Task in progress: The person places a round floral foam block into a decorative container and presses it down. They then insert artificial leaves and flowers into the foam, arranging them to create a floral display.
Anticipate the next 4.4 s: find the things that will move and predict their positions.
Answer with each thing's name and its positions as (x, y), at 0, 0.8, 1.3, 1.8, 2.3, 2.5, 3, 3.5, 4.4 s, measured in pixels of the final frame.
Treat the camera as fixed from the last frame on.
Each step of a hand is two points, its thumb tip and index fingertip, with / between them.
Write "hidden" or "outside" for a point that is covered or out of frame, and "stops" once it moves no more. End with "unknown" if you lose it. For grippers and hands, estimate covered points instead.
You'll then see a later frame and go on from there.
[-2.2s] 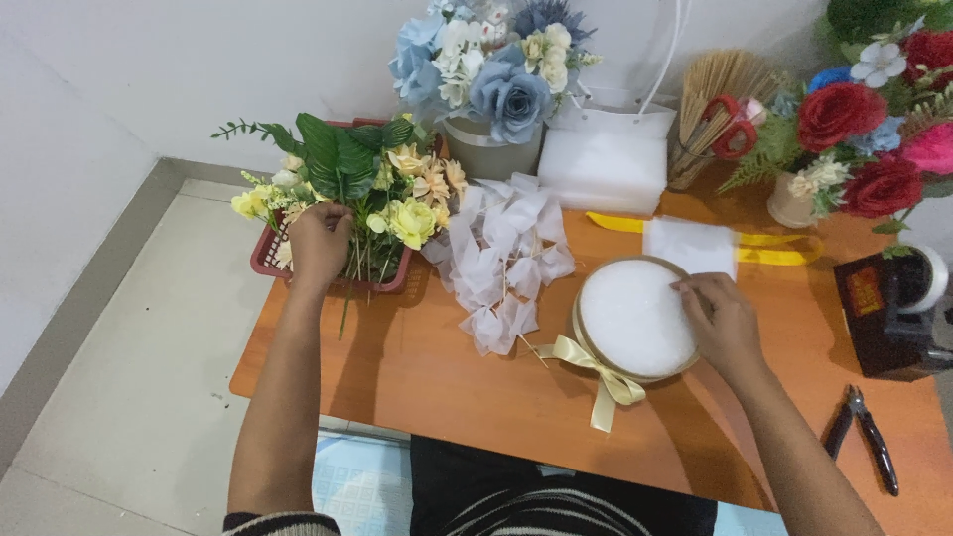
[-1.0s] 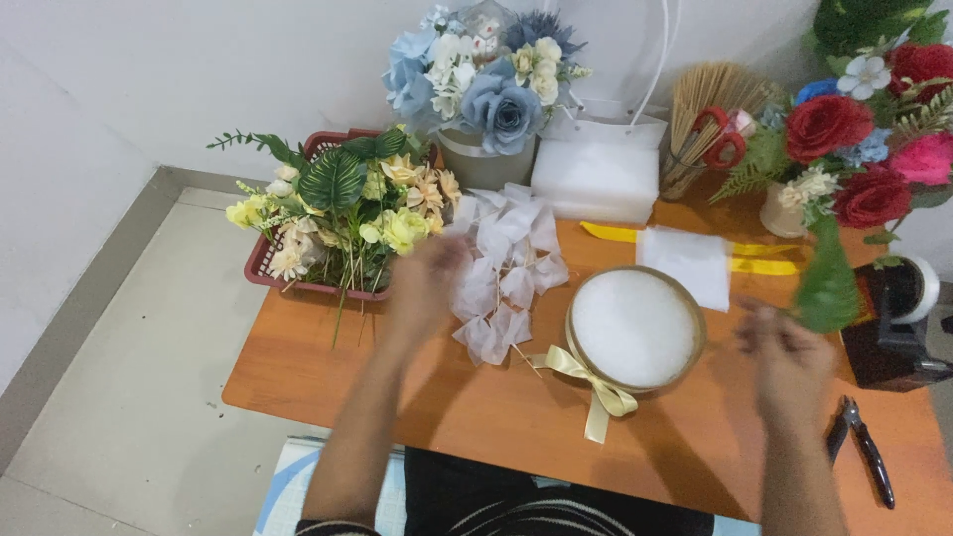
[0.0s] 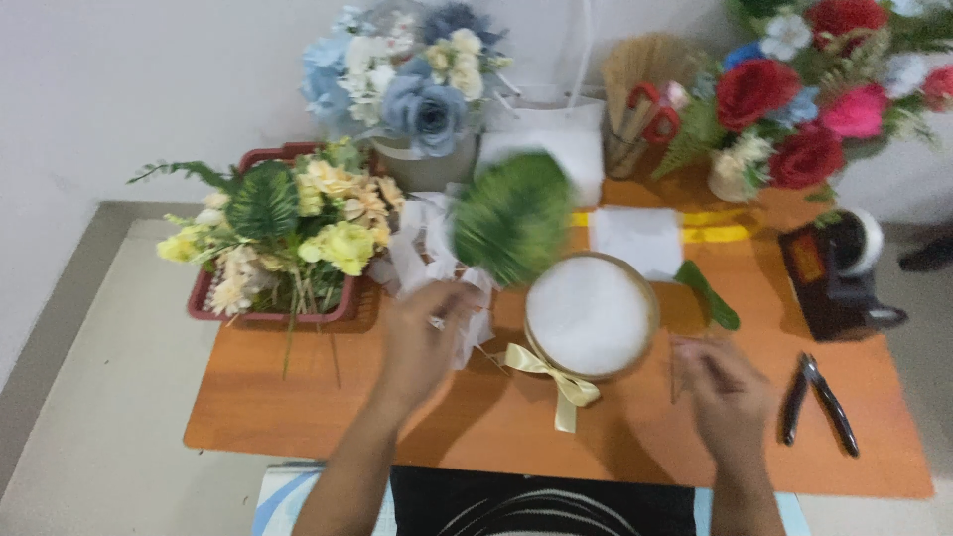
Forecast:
round container with white foam and ribbon bow: (590, 316) (593, 314) (557, 314) stops
striped green artificial leaf: (512, 217) (782, 399) (783, 284) (759, 261) (749, 242) (739, 248) (731, 242) (709, 246) (713, 276)
left hand: (459, 307)/(478, 300) (543, 276)/(559, 253) (506, 321)/(499, 287) (536, 300)/(546, 289) (586, 313)/(593, 295) (586, 308)/(594, 290) (593, 316)/(597, 292) (593, 317)/(599, 296) (608, 297)/(608, 294)
right hand: (687, 353)/(676, 352) (700, 352)/(683, 349) (683, 304)/(652, 307) (659, 290)/(639, 296) (655, 279)/(637, 289) (645, 287)/(630, 296) (641, 274)/(623, 291) (626, 277)/(613, 297) (640, 278)/(645, 273)

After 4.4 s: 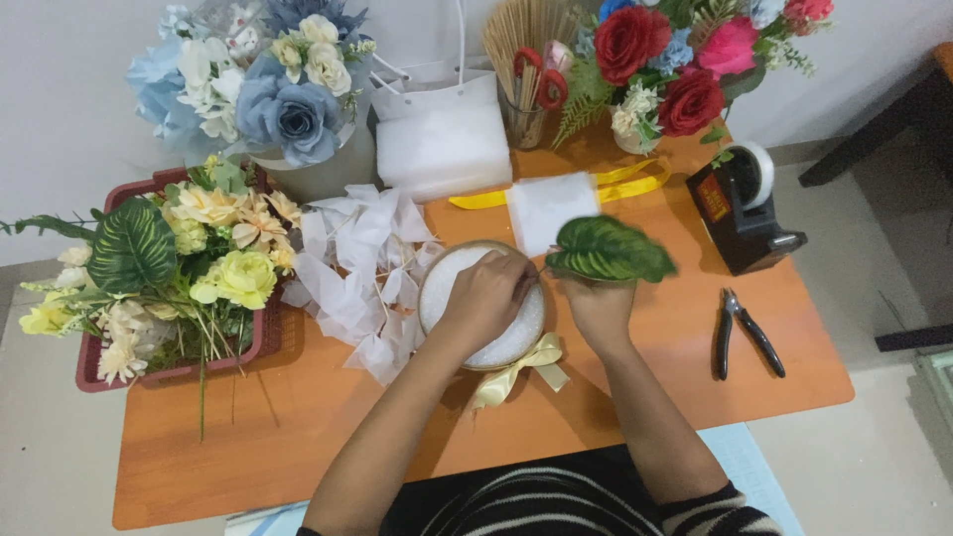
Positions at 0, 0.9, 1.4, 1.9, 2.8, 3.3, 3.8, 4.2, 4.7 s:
striped green artificial leaf: (610, 250) (596, 249) (588, 254) (617, 261) (672, 238) (677, 242) (661, 213) (667, 217) (674, 230)
left hand: (527, 281)/(528, 278) (530, 282)/(532, 275) (474, 293)/(447, 253) (442, 307)/(435, 257) (432, 291)/(435, 260) (427, 308)/(424, 270) (428, 322)/(411, 279) (427, 304)/(424, 263) (424, 303)/(420, 267)
right hand: (554, 257)/(558, 250) (546, 258)/(553, 257) (545, 270)/(541, 265) (564, 283)/(553, 296) (606, 260)/(595, 248) (624, 263)/(600, 267) (608, 239)/(584, 253) (616, 238)/(591, 248) (622, 250)/(599, 261)

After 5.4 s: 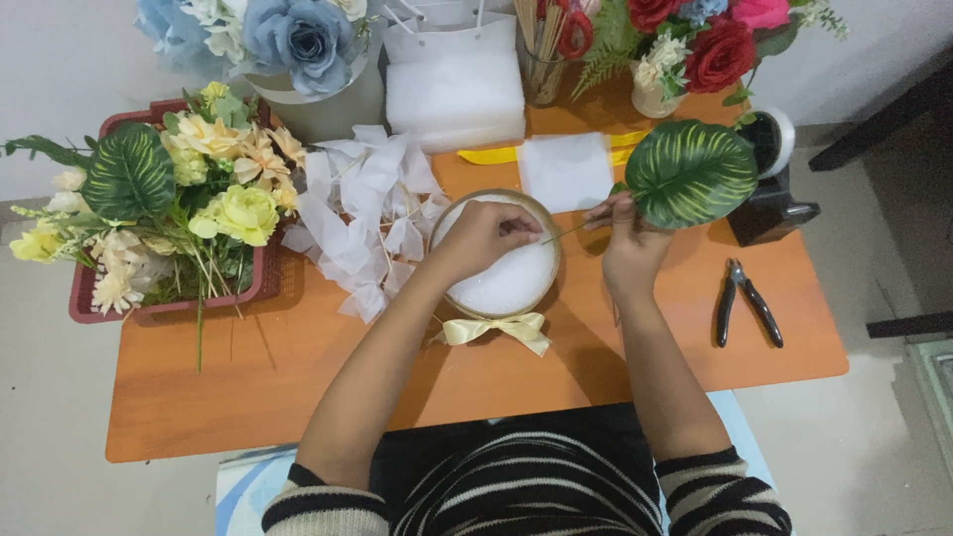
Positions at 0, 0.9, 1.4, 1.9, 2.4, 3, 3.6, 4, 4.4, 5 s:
striped green artificial leaf: (691, 174) (663, 161) (633, 176) (620, 208) (613, 202) (597, 205) (600, 212) (601, 213) (592, 210) (593, 211)
right hand: (630, 194)/(606, 207) (606, 187)/(587, 202) (583, 201)/(577, 213) (555, 220)/(560, 219) (563, 216)/(579, 208) (547, 225)/(567, 202) (563, 219)/(576, 202) (556, 228)/(572, 207) (552, 234)/(568, 210) (663, 212)/(596, 192)

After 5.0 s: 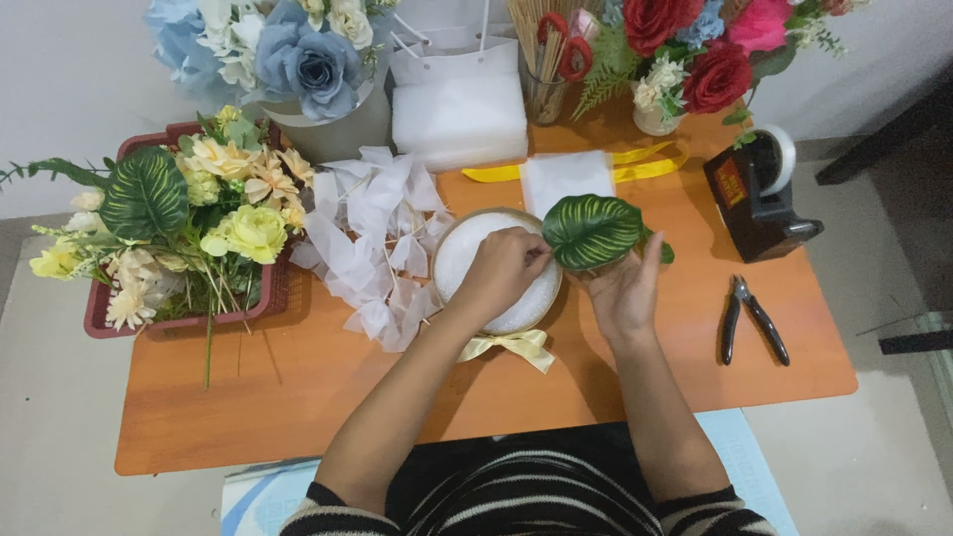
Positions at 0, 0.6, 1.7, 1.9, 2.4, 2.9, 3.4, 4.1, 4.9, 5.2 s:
striped green artificial leaf: (144, 195) (144, 195) (28, 216) (141, 228) (343, 215) (346, 226) (338, 230) (347, 238) (356, 253) (363, 255)
left hand: (545, 256)/(547, 252) (488, 271)/(481, 243) (131, 239)/(139, 257) (242, 230)/(196, 211) (409, 244)/(384, 219) (407, 247)/(385, 224) (402, 242)/(386, 228) (412, 253)/(387, 231) (417, 251)/(415, 252) (424, 262)/(421, 257)
right hand: (661, 232)/(596, 212) (603, 230)/(591, 222) (677, 256)/(647, 278) (591, 263)/(578, 259) (446, 271)/(436, 264) (442, 268)/(435, 264) (441, 267)/(433, 266) (447, 274)/(442, 270) (443, 268)/(437, 267) (443, 270)/(436, 264)

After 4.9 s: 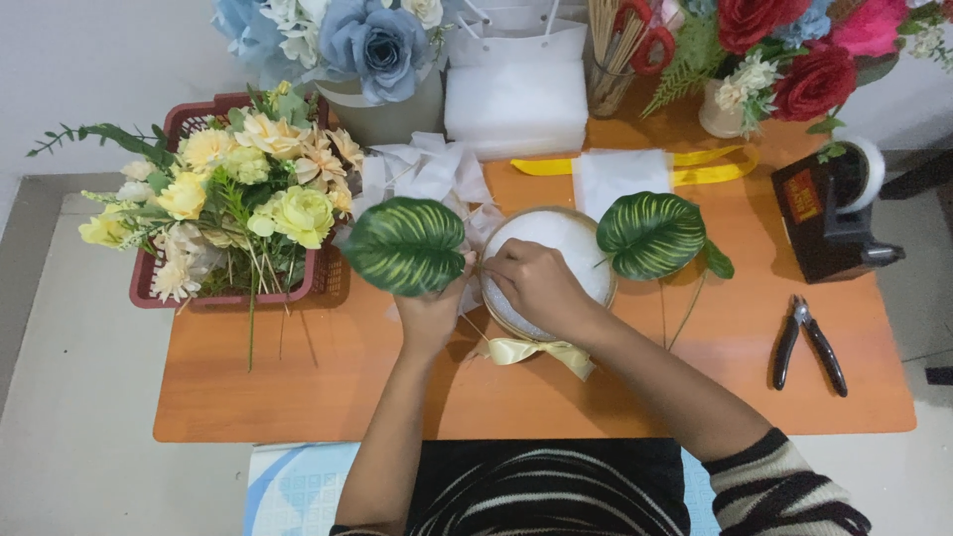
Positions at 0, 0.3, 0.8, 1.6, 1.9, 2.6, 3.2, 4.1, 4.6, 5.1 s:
striped green artificial leaf: (405, 247) (411, 249) (422, 258) (431, 261) (433, 260) (437, 262) (435, 266) (435, 281) (429, 287) (411, 279)
yellow-green artificial flower: (302, 216) (302, 216) (302, 216) (302, 216) (302, 216) (302, 216) (302, 216) (302, 216) (300, 222) (257, 216)
left hand: (472, 253)/(471, 254) (476, 263)/(473, 258) (481, 263)/(476, 256) (454, 296)/(450, 285) (449, 308)/(445, 295) (443, 323)/(441, 305) (439, 328)/(437, 307) (446, 308)/(442, 274) (277, 267)/(274, 258) (249, 258)/(252, 253)
right hand: (493, 270)/(486, 267) (493, 271)/(486, 264) (493, 272)/(486, 262) (495, 269)/(490, 264) (496, 269)/(491, 268) (494, 271)/(493, 269) (493, 269)/(491, 269) (498, 278)/(499, 273) (501, 287)/(498, 272) (532, 308)/(522, 294)

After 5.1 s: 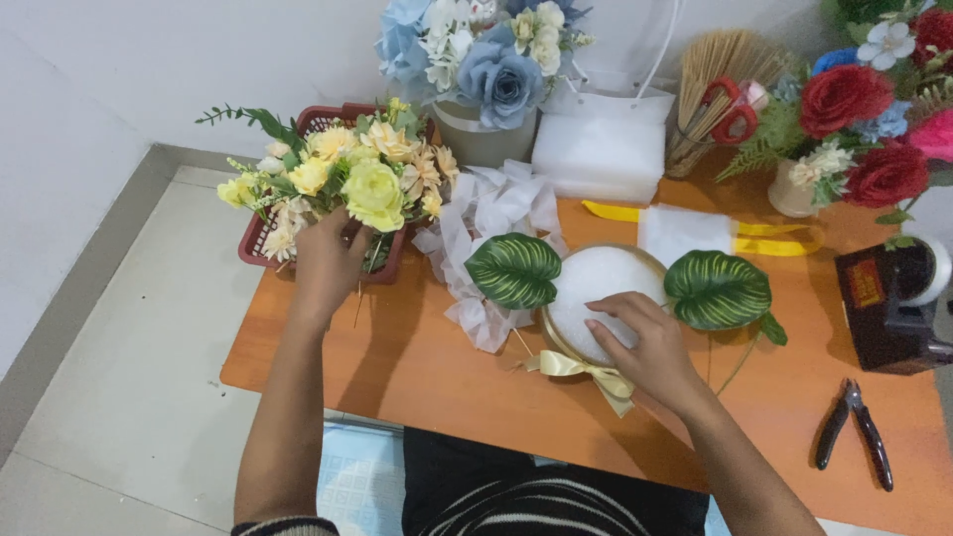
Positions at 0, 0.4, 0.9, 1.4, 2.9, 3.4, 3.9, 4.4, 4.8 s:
yellow-green artificial flower: (375, 195) (574, 198) (649, 242) (880, 238) hidden hidden hidden hidden hidden
large peach artificial rose: (387, 141) (387, 141) (387, 141) (387, 141) (525, 197) (762, 287) (776, 254) (777, 248) (782, 244)
left hand: (359, 228)/(361, 226) (573, 236)/(573, 225) (595, 262)/(597, 234) (359, 176)/(358, 133) (477, 223)/(484, 226) (611, 329)/(611, 290) (391, 145)/(388, 140) (409, 183)/(387, 189) (398, 193)/(392, 194)
right hand: (591, 321)/(584, 307) (649, 258)/(627, 244) (620, 283)/(622, 279) (814, 305)/(813, 317) (808, 330)/(813, 320) (640, 303)/(624, 292) (657, 281)/(632, 289) (658, 280)/(634, 308) (658, 279)/(634, 288)

